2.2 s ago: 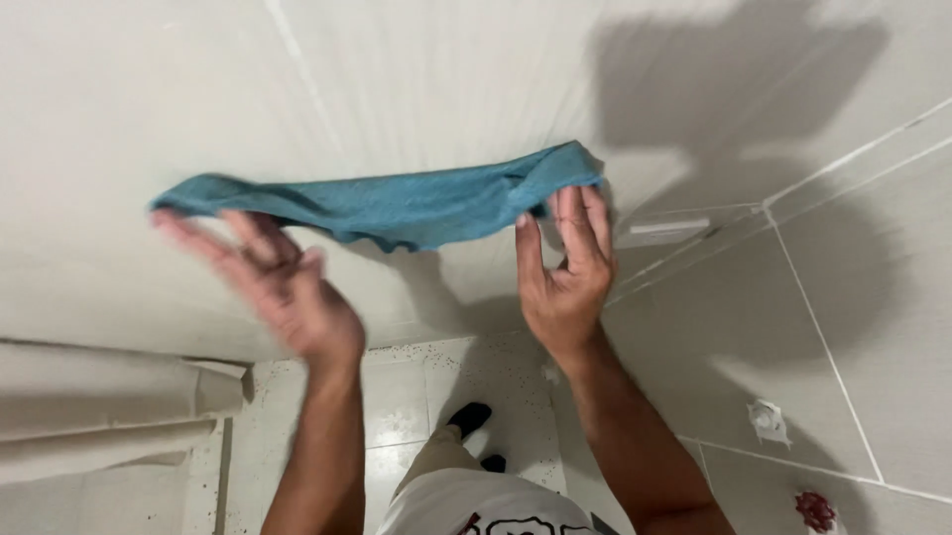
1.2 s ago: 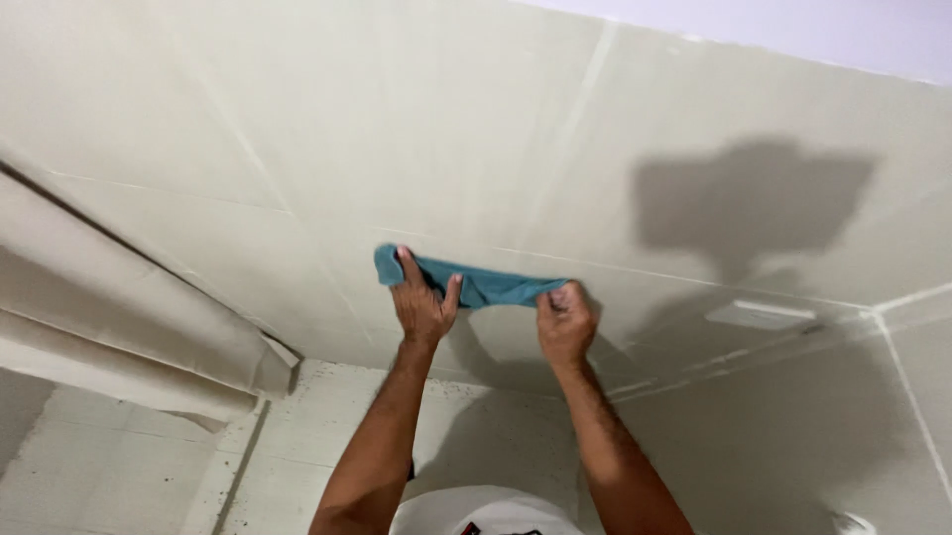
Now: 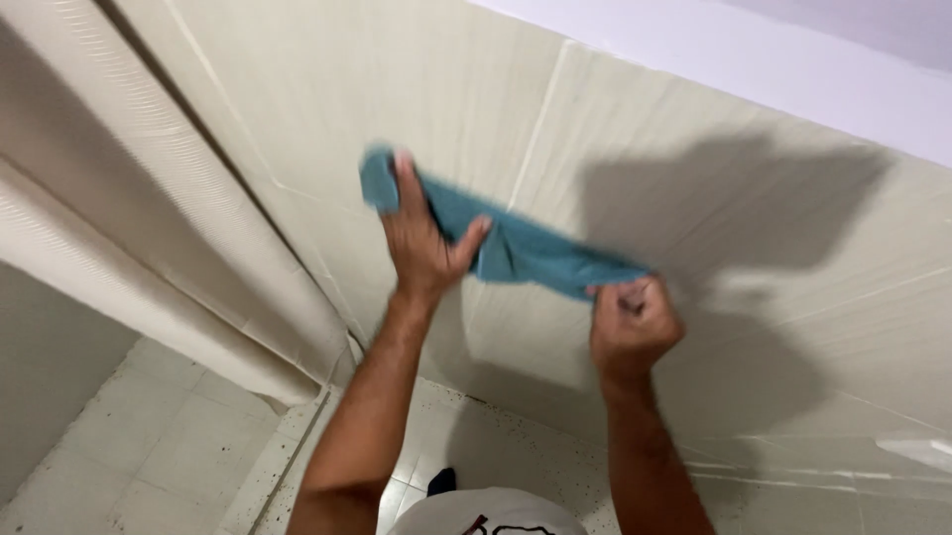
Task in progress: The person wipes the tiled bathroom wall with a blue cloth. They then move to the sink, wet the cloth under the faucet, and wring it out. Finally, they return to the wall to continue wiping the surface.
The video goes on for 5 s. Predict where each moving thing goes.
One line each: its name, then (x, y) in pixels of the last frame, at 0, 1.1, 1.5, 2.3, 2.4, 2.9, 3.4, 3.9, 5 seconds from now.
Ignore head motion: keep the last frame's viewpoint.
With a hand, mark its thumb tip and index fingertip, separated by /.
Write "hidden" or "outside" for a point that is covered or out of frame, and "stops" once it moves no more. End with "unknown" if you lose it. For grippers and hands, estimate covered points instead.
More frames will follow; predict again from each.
blue cloth: (509, 245) (414, 184) (338, 229) (440, 250) (453, 274) (612, 349) (576, 381) (395, 513) outside
left hand: (495, 222)/(408, 156) (399, 153)/(273, 75) (312, 208)/(231, 173) (425, 229)/(349, 195) (434, 251)/(367, 229) (612, 353)/(572, 331) (578, 403)/(554, 368) outside/(359, 531) outside
right hand: (615, 281)/(613, 307) (538, 222)/(532, 245) (390, 236)/(403, 229) (498, 258)/(520, 263) (504, 281)/(519, 283) (662, 368)/(665, 377) (592, 389)/(590, 387) (411, 481)/(406, 476) outside

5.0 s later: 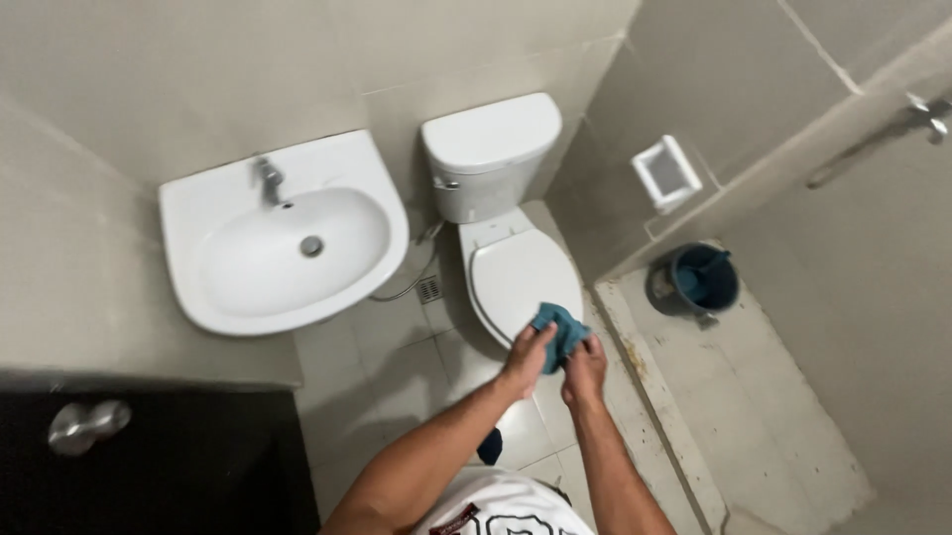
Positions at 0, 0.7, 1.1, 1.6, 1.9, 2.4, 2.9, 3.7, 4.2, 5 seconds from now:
blue cloth: (561, 333) (325, 261) (296, 252) (315, 243) (317, 233) (309, 213) (287, 250) (306, 224) (316, 263) (287, 253)
chrome faucet lever: (268, 174) (268, 174) (268, 174) (274, 179) (277, 169) (293, 175) stops
left hand: (557, 320)/(559, 317) (308, 237)/(314, 242) (281, 225)/(277, 235) (296, 215)/(310, 232) (308, 203)/(315, 214) (302, 212)/(307, 209) (280, 231)/(292, 241) (282, 228)/(294, 225) (313, 235)/(324, 253) (291, 226)/(311, 251)
right hand: (563, 333)/(566, 326) (340, 260)/(339, 252) (267, 193)/(282, 175) (274, 178)/(265, 161) (268, 162)/(255, 157) (295, 208)/(317, 229) (297, 255)/(292, 258) (308, 222)/(303, 220) (304, 211)/(310, 225) (265, 225)/(268, 233)

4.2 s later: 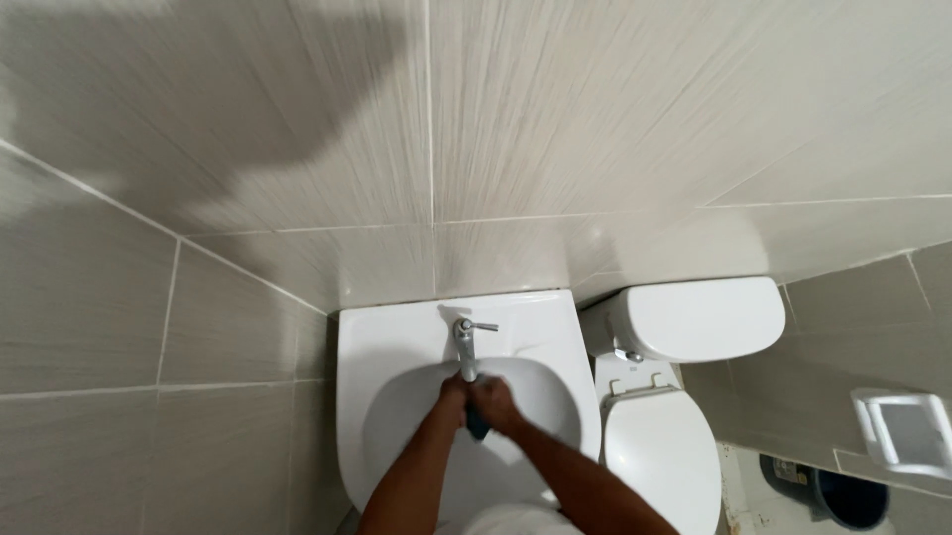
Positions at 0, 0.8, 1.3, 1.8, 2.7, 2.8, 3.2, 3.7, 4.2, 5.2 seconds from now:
blue cloth: (474, 416) (452, 406) (480, 394) (452, 408) (464, 406) (469, 402) (486, 395) (469, 398) (485, 384) (483, 407)
left hand: (471, 370)/(473, 387) (456, 364)/(461, 383) (472, 368)/(475, 375) (464, 371)/(467, 382) (470, 370)/(467, 379) (477, 368)/(475, 379) (490, 372)/(492, 376) (457, 368)/(469, 380) (475, 356)/(483, 370) (473, 377)/(475, 379)
right hand: (485, 367)/(482, 377) (448, 388)/(444, 390) (498, 374)/(504, 374) (446, 390)/(443, 393) (446, 398)/(451, 397) (453, 400)/(459, 411) (498, 364)/(502, 374) (471, 382)/(465, 377) (477, 395)/(483, 363) (482, 372)/(474, 382)

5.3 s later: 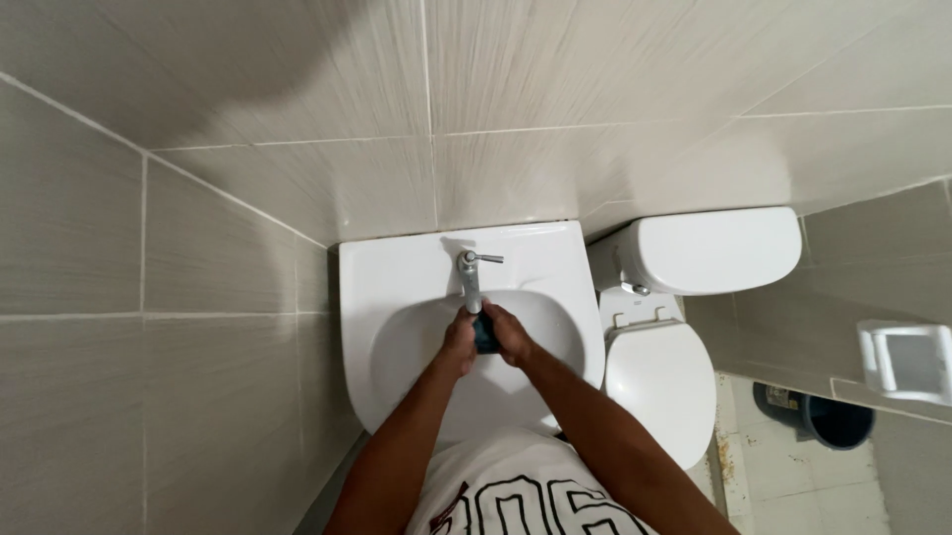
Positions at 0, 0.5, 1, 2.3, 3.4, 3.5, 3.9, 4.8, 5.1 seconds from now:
blue cloth: (485, 333) (473, 333) (467, 329) (489, 327) (448, 287) (447, 284) (471, 328) (464, 324) (456, 322)
left hand: (474, 309)/(481, 310) (470, 325)/(457, 320) (458, 303)/(473, 314) (480, 318)/(480, 318) (463, 296)/(476, 301) (458, 294)/(473, 297) (454, 292)/(464, 296) (449, 308)/(451, 318) (458, 297)/(458, 309)
right hand: (483, 299)/(477, 308) (467, 310)/(461, 315) (479, 312)/(474, 307) (493, 310)/(491, 312) (451, 285)/(453, 281) (452, 287)/(452, 280) (492, 342)/(483, 321) (466, 323)/(469, 309) (464, 315)/(460, 318)

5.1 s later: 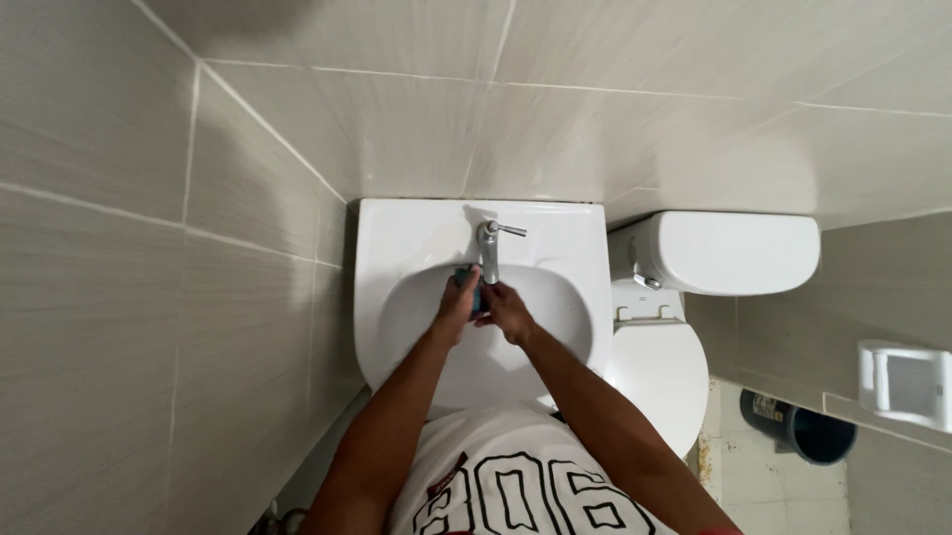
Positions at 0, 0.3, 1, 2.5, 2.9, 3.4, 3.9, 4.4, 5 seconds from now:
blue cloth: (470, 290) (475, 283) (468, 255) (489, 303) (494, 304) (502, 301) (507, 315) (516, 327) (490, 293)
left hand: (477, 264)/(473, 277) (471, 268)/(473, 271) (481, 288)/(483, 276) (482, 309)/(481, 282) (492, 277)/(500, 274) (502, 279)/(513, 283) (501, 295)/(505, 303) (499, 326)/(528, 298) (476, 277)/(475, 279)
right hand: (480, 283)/(474, 286) (496, 277)/(489, 274) (500, 282)/(497, 282) (488, 293)/(492, 286) (525, 256)/(536, 229) (498, 264)/(496, 258) (523, 282)/(492, 292) (498, 324)/(491, 301) (479, 324)/(483, 298)

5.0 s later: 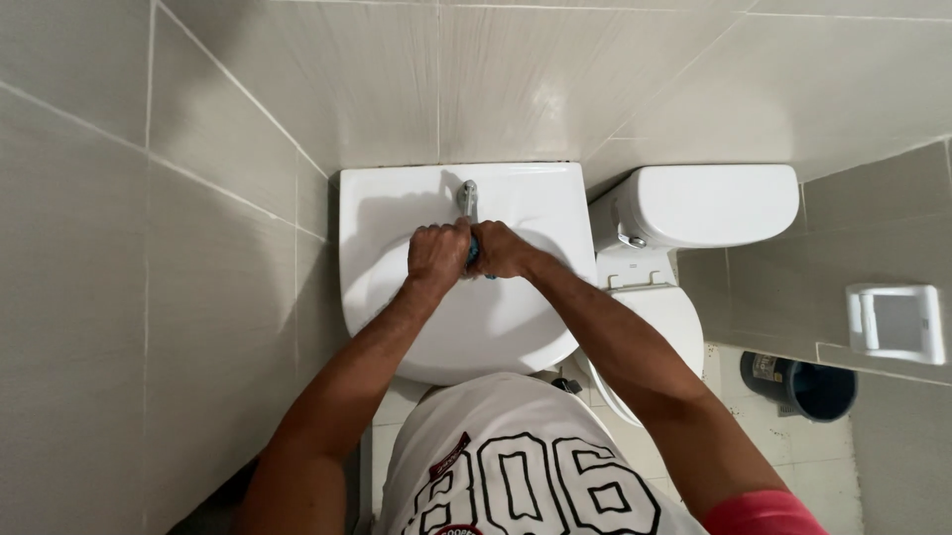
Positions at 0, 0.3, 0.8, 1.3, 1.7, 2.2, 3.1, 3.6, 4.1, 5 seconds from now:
blue cloth: (473, 250) (468, 248) hidden hidden hidden (492, 242) (532, 279) (610, 318) (745, 394) outside
left hand: (458, 235)/(457, 237) (451, 251)/(451, 254) (474, 236)/(484, 212) (465, 252)/(464, 245) (471, 264)/(471, 256) (487, 245)/(472, 223) (525, 259)/(528, 257) (621, 299)/(621, 298) (732, 397)/(751, 371) outside
right hand: (464, 281)/(467, 256) (476, 267)/(465, 235) (480, 264)/(468, 252) (478, 255)/(478, 255) (486, 246)/(484, 248) (482, 274)/(490, 217) (553, 287)/(562, 268) (630, 317)/(631, 304) (766, 405)/(761, 407) outside

